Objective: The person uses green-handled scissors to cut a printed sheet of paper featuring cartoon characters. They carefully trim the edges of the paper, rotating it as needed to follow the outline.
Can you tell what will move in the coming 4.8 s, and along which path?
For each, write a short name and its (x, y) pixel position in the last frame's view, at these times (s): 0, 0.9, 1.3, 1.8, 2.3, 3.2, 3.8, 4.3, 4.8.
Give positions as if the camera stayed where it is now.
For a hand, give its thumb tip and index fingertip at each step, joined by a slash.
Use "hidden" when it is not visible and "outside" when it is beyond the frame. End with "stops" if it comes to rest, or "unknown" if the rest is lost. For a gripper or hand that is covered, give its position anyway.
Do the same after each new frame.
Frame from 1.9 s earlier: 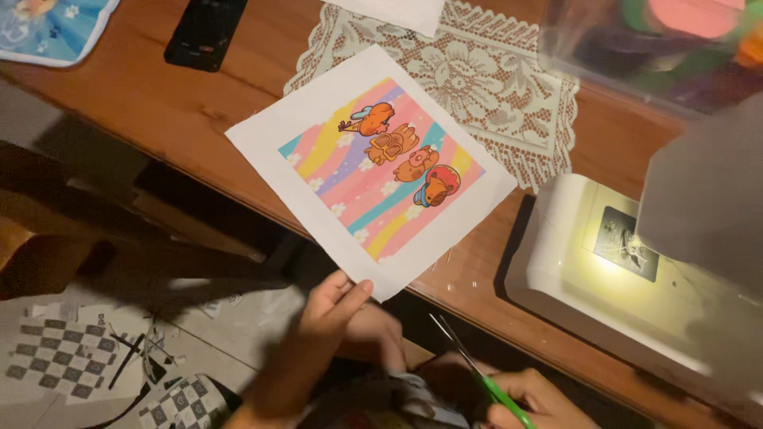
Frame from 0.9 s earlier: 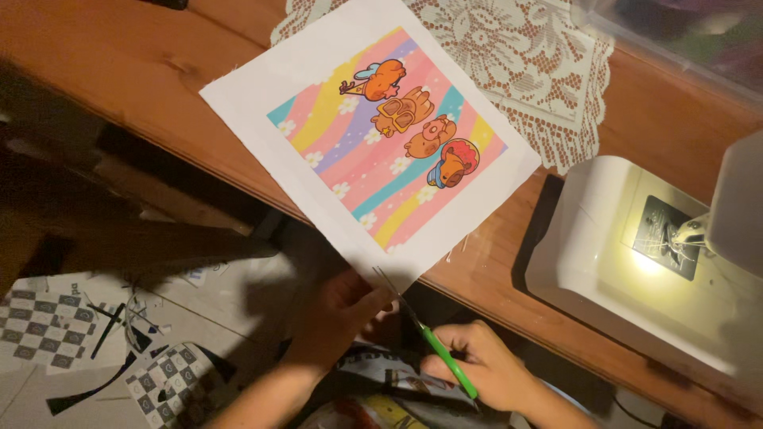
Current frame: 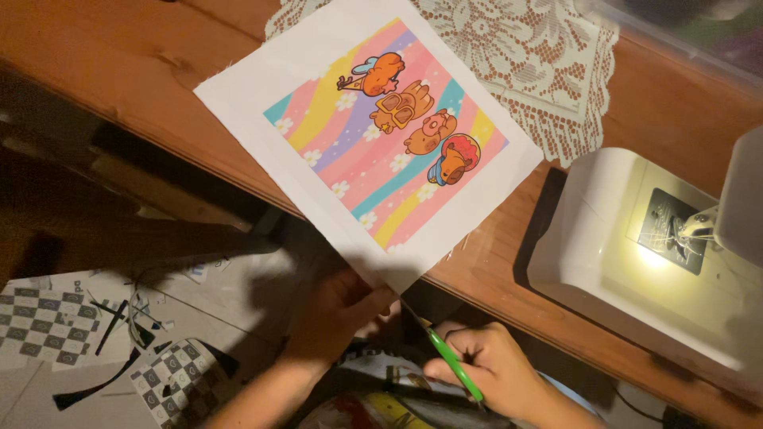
white sheet with colorful cartoon print: (379, 136) (379, 150) (379, 153) (380, 158) (379, 161) (381, 170) (385, 174) (384, 178) (383, 181)
green-handled scissors: (434, 338) (421, 333) (418, 334) (412, 327) (407, 325) (399, 321) (398, 320) (391, 316) (379, 309)
left hand: (393, 290)/(392, 305) (395, 314)/(397, 309) (378, 298)/(377, 299) (382, 306)/(390, 295) (383, 309)/(383, 320) (360, 298)/(365, 300) (366, 303)/(370, 304) (370, 305)/(368, 313) (371, 307)/(374, 310)
right hand: (425, 368)/(465, 378) (407, 360)/(458, 363) (406, 365)/(439, 375) (398, 358)/(447, 366) (395, 358)/(438, 370) (387, 358)/(440, 362) (388, 355)/(441, 364) (378, 351)/(429, 364) (366, 348)/(425, 348)

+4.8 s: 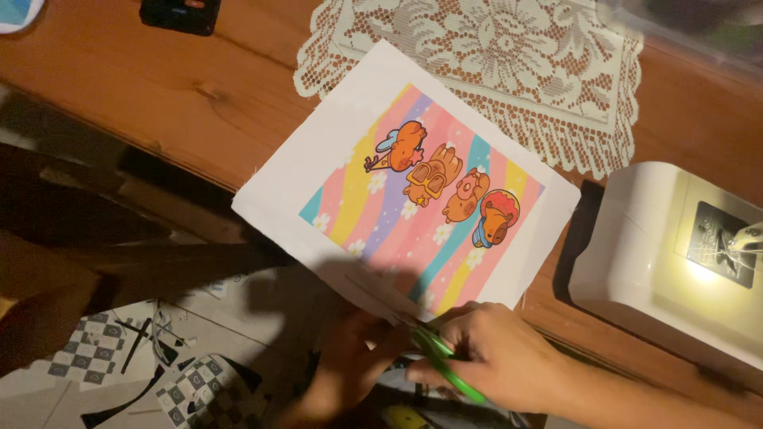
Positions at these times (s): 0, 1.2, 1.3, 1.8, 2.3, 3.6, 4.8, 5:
green-handled scissors: (420, 332) (413, 330) (409, 330) (403, 324) (391, 318) (366, 310) (340, 302) (340, 302)
left hand: (408, 329)/(410, 332) (382, 314)/(387, 316) (384, 318)/(389, 318) (387, 315)/(390, 310) (387, 321)/(391, 314) (383, 321)/(393, 319) (409, 334)/(402, 324) (407, 330)/(403, 324)
right hand: (410, 373)/(469, 372) (406, 368)/(470, 362) (398, 369)/(458, 363) (394, 360)/(449, 358) (386, 351)/(440, 346) (359, 351)/(385, 321) (329, 348)/(399, 323) (339, 333)/(398, 318)

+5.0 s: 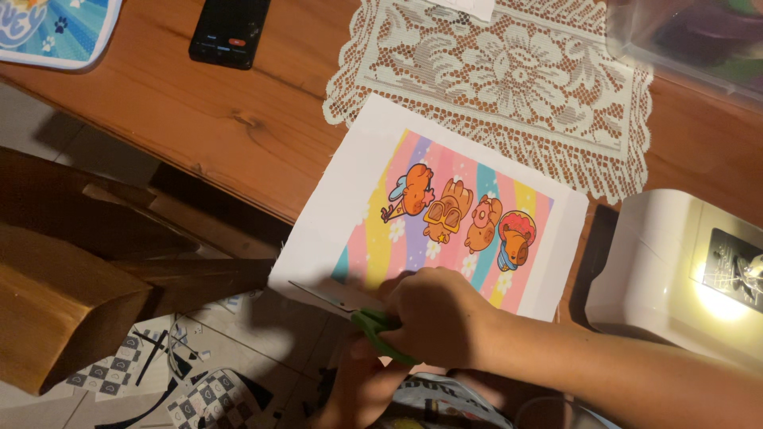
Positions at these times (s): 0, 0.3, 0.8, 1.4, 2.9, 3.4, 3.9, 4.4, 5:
white sheet with colorful cartoon print: (434, 228) (434, 226) (431, 226) (428, 224) (430, 163) (427, 174) (426, 177) (425, 179) (426, 185)
green-handled scissors: (358, 317) (344, 311) (331, 310) (325, 302) (477, 371) (451, 355) (449, 359) stops
left hand: (421, 347)/(418, 341) (416, 343)/(409, 322) (416, 342)/(403, 322) (381, 332)/(385, 327) (389, 283)/(396, 271) (410, 302)/(411, 312) (413, 309)/(415, 323) (411, 309)/(412, 327) (416, 322)/(410, 344)
right hand: (357, 348)/(413, 335) (340, 349)/(399, 321) (354, 329)/(381, 322) (358, 330)/(364, 317) (476, 401)/(497, 418) (442, 383)/(487, 393) (439, 389)/(482, 399) stops

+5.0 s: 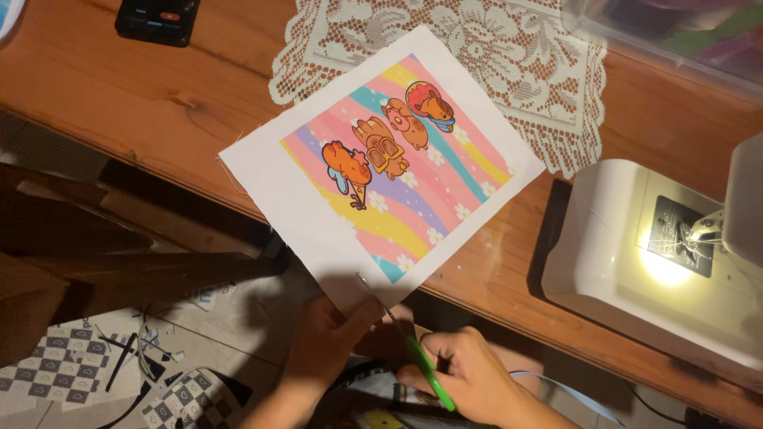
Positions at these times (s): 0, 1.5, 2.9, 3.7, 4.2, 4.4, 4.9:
white sheet with colorful cartoon print: (383, 164) (386, 183) (386, 190) (383, 194) (388, 198) stops
green-handled scissors: (409, 340) (398, 336) (391, 332) (383, 327) (381, 326) (375, 322) (370, 318)
left hand: (377, 305)/(372, 327) (374, 320)/(376, 325) (356, 305)/(363, 303) (354, 311)/(359, 306) (338, 301)/(347, 296) (341, 296)/(348, 289) (342, 300)/(347, 305)
right hand: (398, 374)/(443, 380) (390, 371)/(437, 375) (381, 362)/(430, 368) (373, 355)/(427, 361) (368, 363)/(417, 368) (365, 361)/(418, 361) (360, 354)/(399, 359)

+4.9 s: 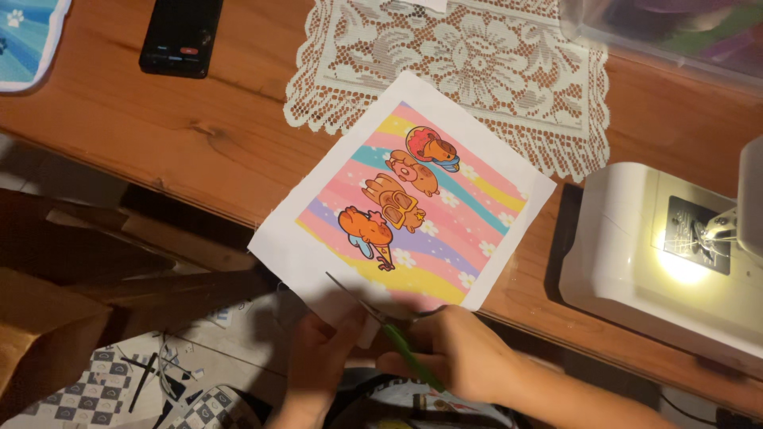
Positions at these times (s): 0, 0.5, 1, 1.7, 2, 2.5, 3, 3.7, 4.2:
green-handled scissors: (390, 329) (383, 325) (373, 315) (364, 310) (361, 310) (354, 306) (344, 299) (321, 290) (308, 282)
left hand: (360, 312)/(365, 317) (349, 311)/(354, 303) (348, 297)/(354, 296) (352, 303)/(358, 301) (350, 304)/(356, 308) (357, 306)/(364, 309) (360, 321)/(365, 306) (352, 325)/(356, 335) (361, 323)/(354, 322)
right hand: (382, 365)/(421, 368) (377, 362)/(422, 366) (364, 351)/(427, 356) (359, 339)/(407, 353) (353, 338)/(405, 349) (351, 338)/(391, 343) (339, 326)/(390, 338) (311, 320)/(365, 330) (301, 315)/(360, 319)

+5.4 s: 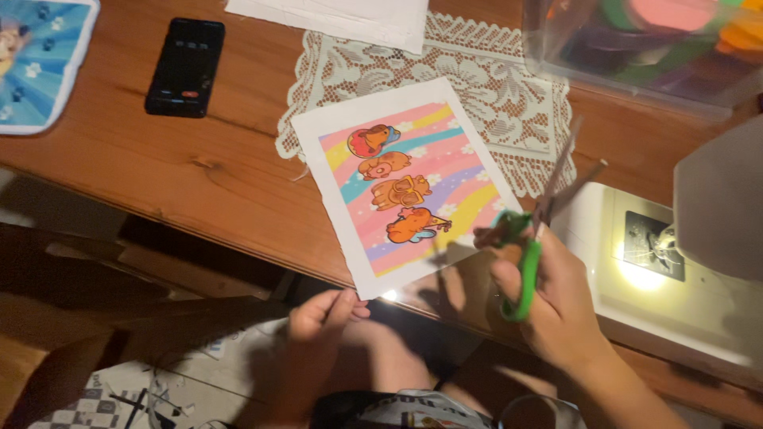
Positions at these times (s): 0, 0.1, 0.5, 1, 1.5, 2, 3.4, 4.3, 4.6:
white sheet with colorful cartoon print: (405, 186) (407, 186) (391, 193) (391, 195) (393, 195) (394, 200) (394, 209) (396, 216) (394, 217)
green-handled scissors: (534, 230) (532, 244) (487, 248) (460, 390) (436, 372) (429, 373) (421, 365) (419, 364) (413, 360)
left hand: (350, 294)/(364, 310) (351, 284)/(365, 310) (369, 307)/(382, 321) (368, 308)/(375, 319) (379, 315)/(381, 326) (385, 325)/(383, 338) (393, 341)/(392, 348) (386, 335)/(388, 336) (384, 341)/(385, 342)
right hand: (495, 265)/(487, 233) (500, 276)/(491, 251) (466, 285)/(469, 256) outside/(486, 416) (436, 407)/(467, 409) (421, 403)/(464, 401) (415, 399)/(462, 402) (411, 398)/(459, 401) (406, 394)/(452, 397)

